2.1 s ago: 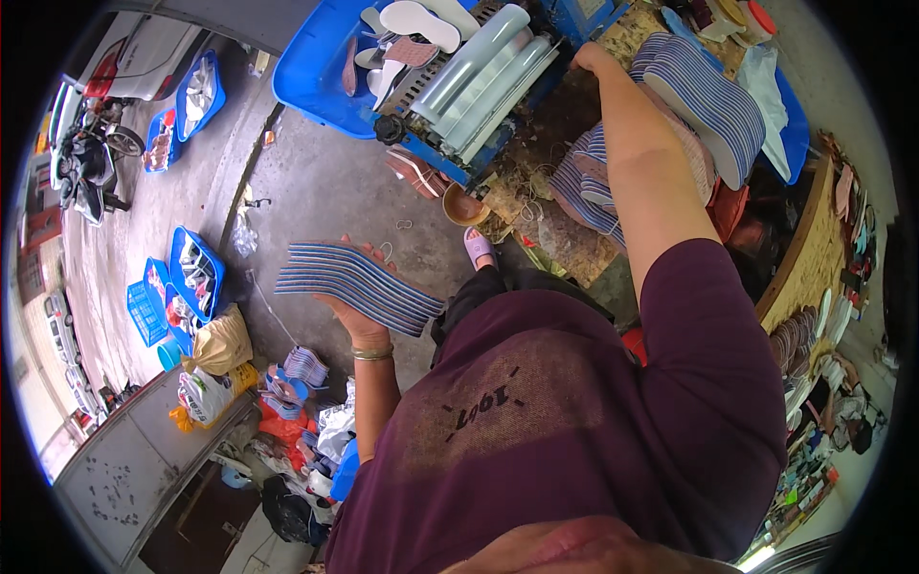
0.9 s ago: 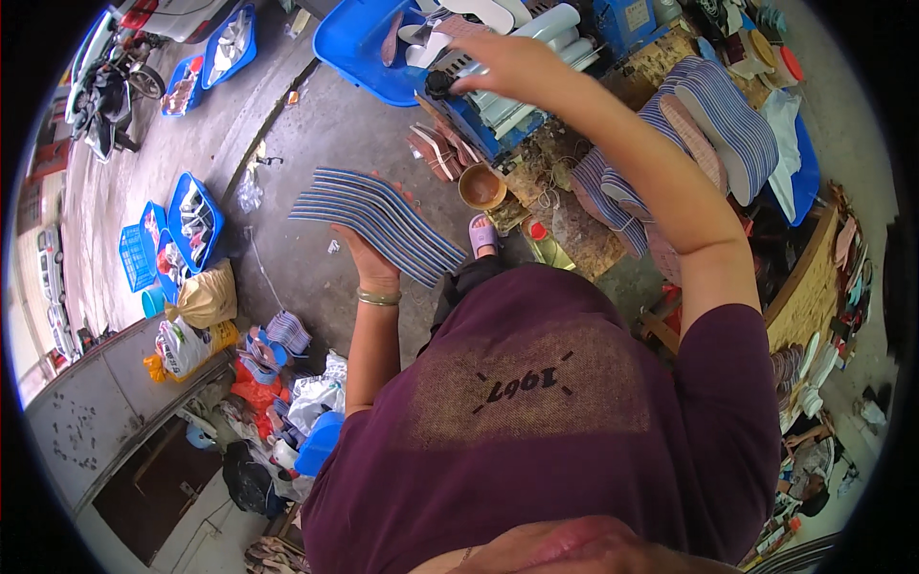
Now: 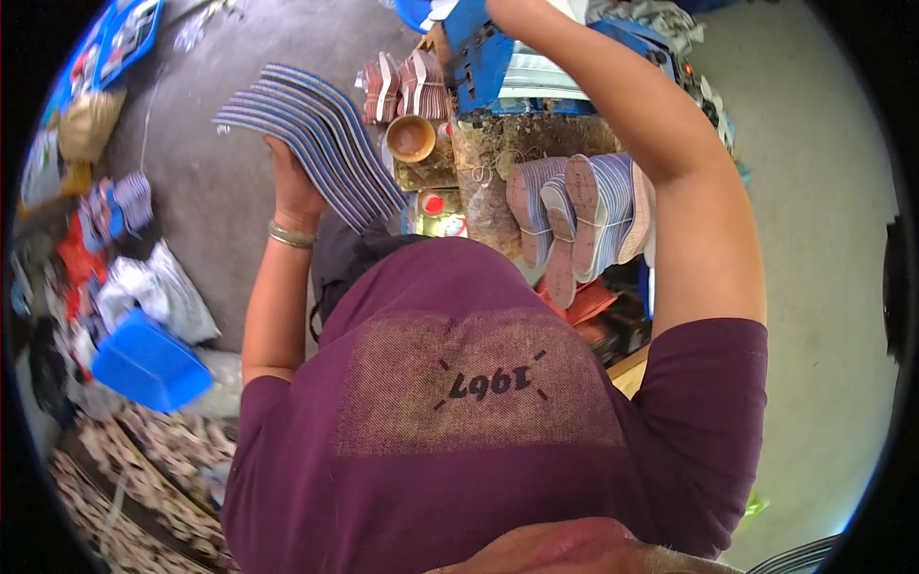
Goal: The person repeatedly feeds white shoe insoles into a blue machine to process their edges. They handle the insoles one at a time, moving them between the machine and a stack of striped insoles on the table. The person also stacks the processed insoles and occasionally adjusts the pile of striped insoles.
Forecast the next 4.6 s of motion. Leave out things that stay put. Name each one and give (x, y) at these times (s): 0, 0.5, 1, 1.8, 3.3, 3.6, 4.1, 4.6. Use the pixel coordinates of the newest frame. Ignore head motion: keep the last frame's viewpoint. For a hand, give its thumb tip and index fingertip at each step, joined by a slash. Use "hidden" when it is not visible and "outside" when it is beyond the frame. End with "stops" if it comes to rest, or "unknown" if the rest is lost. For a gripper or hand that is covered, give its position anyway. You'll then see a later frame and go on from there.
stack of blue striped insoles: (316, 141) (298, 216) (294, 205) (297, 194) (399, 109) (341, 118) (374, 85) (389, 82)
left hand: (259, 133)/(328, 93) (241, 238)/(293, 172) (239, 231)/(285, 169) (238, 212)/(292, 155) (352, 77)/(408, 77) (292, 91)/(351, 78) (331, 52)/(387, 53) (356, 43)/(408, 54)
right hand: (505, 14)/(510, 13) (505, 8)/(509, 9) (530, 22)/(529, 14) (529, 22)/(535, 8) (646, 83)/(655, 66) (610, 91)/(615, 90) (487, 145)/(496, 134) (447, 124)/(467, 131)

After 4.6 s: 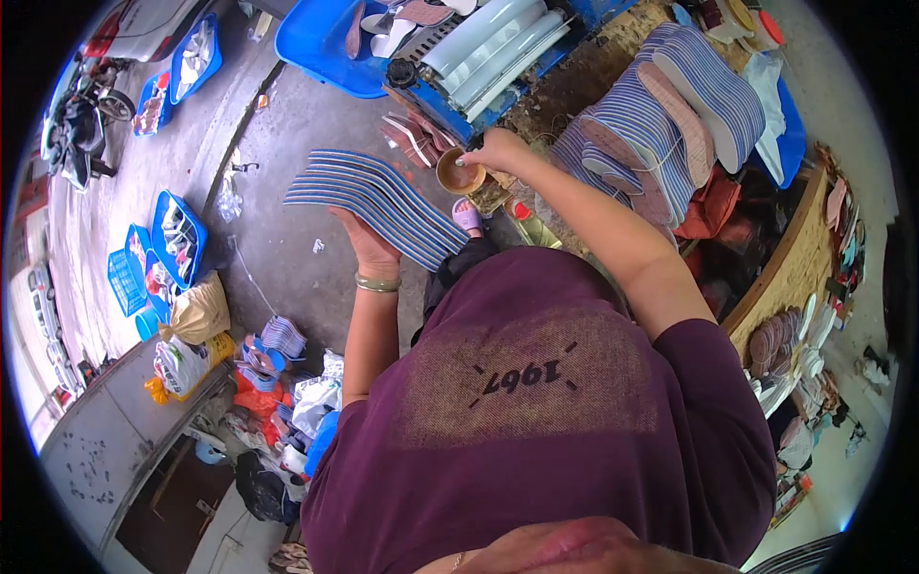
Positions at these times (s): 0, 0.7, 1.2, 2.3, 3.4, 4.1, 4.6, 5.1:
stack of blue striped insoles: (376, 201) (373, 212) (374, 217) (377, 203) (434, 175) (446, 195) (461, 179) (443, 204)
white insole: hidden hidden hidden hidden (459, 139) (521, 69) (495, 53) (495, 53)
white insole: hidden hidden hidden hidden hidden (484, 163) (493, 121) (584, 45)
left hand: (323, 208)/(373, 160) (319, 220)/(369, 169) (319, 223)/(369, 171) (321, 210)/(375, 159) (379, 169)/(432, 132) (401, 184)/(445, 152) (414, 173)/(457, 144) (382, 193)/(451, 163)
right hand: (463, 165)/(488, 151) (458, 154)/(471, 160) (461, 154)/(474, 160) (458, 157)/(475, 159) (510, 177)/(496, 148) (566, 73)/(563, 63) (537, 146)/(522, 119) (612, 56)/(607, 45)

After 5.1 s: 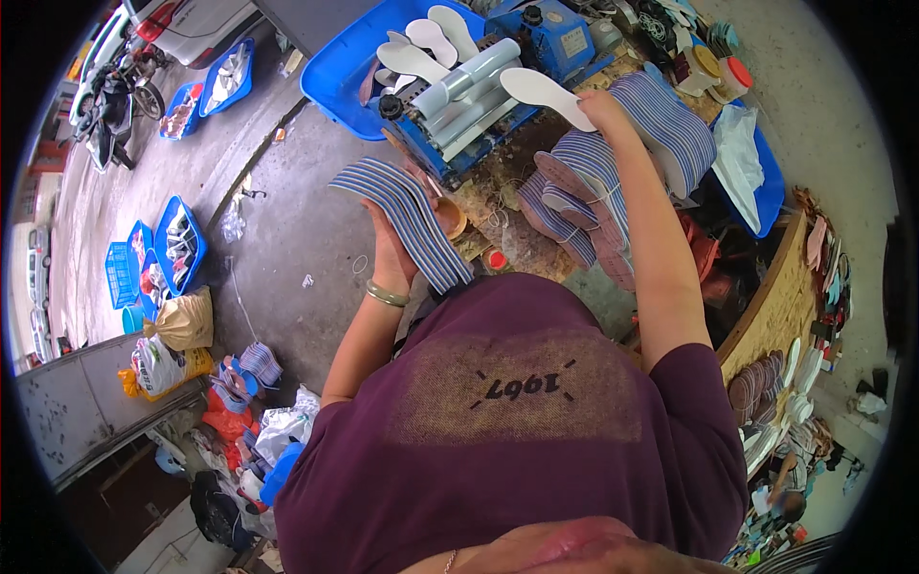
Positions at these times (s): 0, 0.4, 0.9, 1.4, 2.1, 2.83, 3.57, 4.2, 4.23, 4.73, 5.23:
stack of blue striped insoles: (409, 215) (408, 211) (418, 198) (408, 216) (404, 218) (408, 214) (424, 189) (427, 195) (429, 197) (413, 192) (431, 176)
white insole: (549, 96) (521, 89) (493, 70) (493, 70) hidden hidden hidden hidden hidden hidden hidden
white insole: hidden hidden hidden (432, 181) (454, 162) (482, 118) (428, 68) hidden hidden hidden hidden
white insole: hidden hidden hidden hidden hidden hidden (459, 152) (535, 102) (535, 102) (513, 82) (513, 82)
white insole: hidden hidden hidden hidden hidden hidden hidden (427, 192) (430, 194) (419, 183) (451, 173)
left hand: (360, 198)/(420, 183) (359, 197)/(415, 176) (371, 187)/(431, 168) (358, 195)/(411, 173) (356, 201)/(412, 179) (367, 193)/(416, 175) (393, 164)/(430, 154) (415, 181)/(444, 165) (415, 185)/(446, 168) (404, 183)/(433, 168) (445, 190)/(425, 165)
right hand: (576, 107)/(573, 98) (542, 91)/(548, 83) (466, 247)/(450, 208) (471, 231)/(452, 206) (505, 177)/(491, 166) (500, 134)/(507, 114) (472, 220)/(467, 187) (555, 110)/(552, 103) (558, 109)/(554, 103) (489, 130)/(494, 103) (477, 257)/(465, 200)

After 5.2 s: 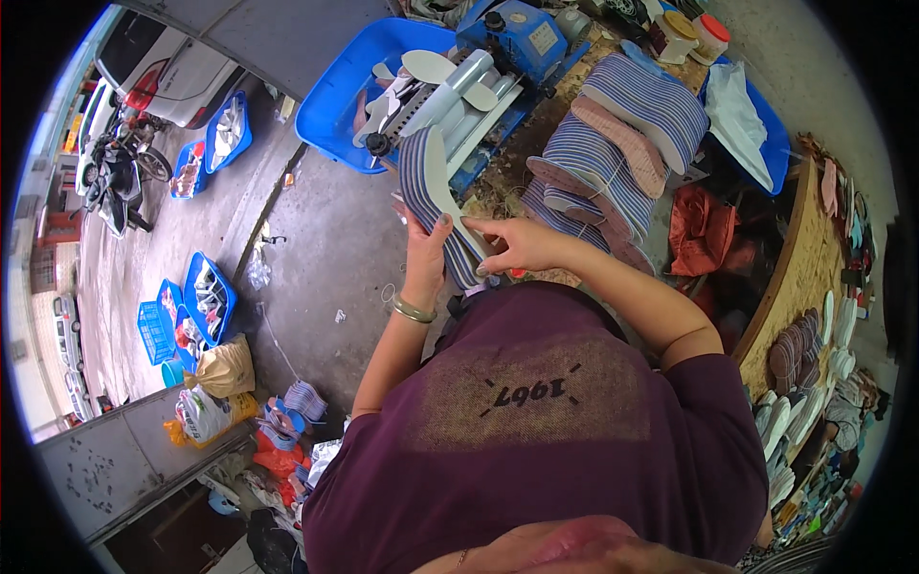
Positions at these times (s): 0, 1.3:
stack of blue striped insoles: (429, 202) (394, 224)
white insole: (447, 197) (463, 135)
left hand: (444, 214)/(422, 192) (390, 223)/(403, 209)
right hand: (484, 273)/(465, 219) (469, 182)/(474, 142)

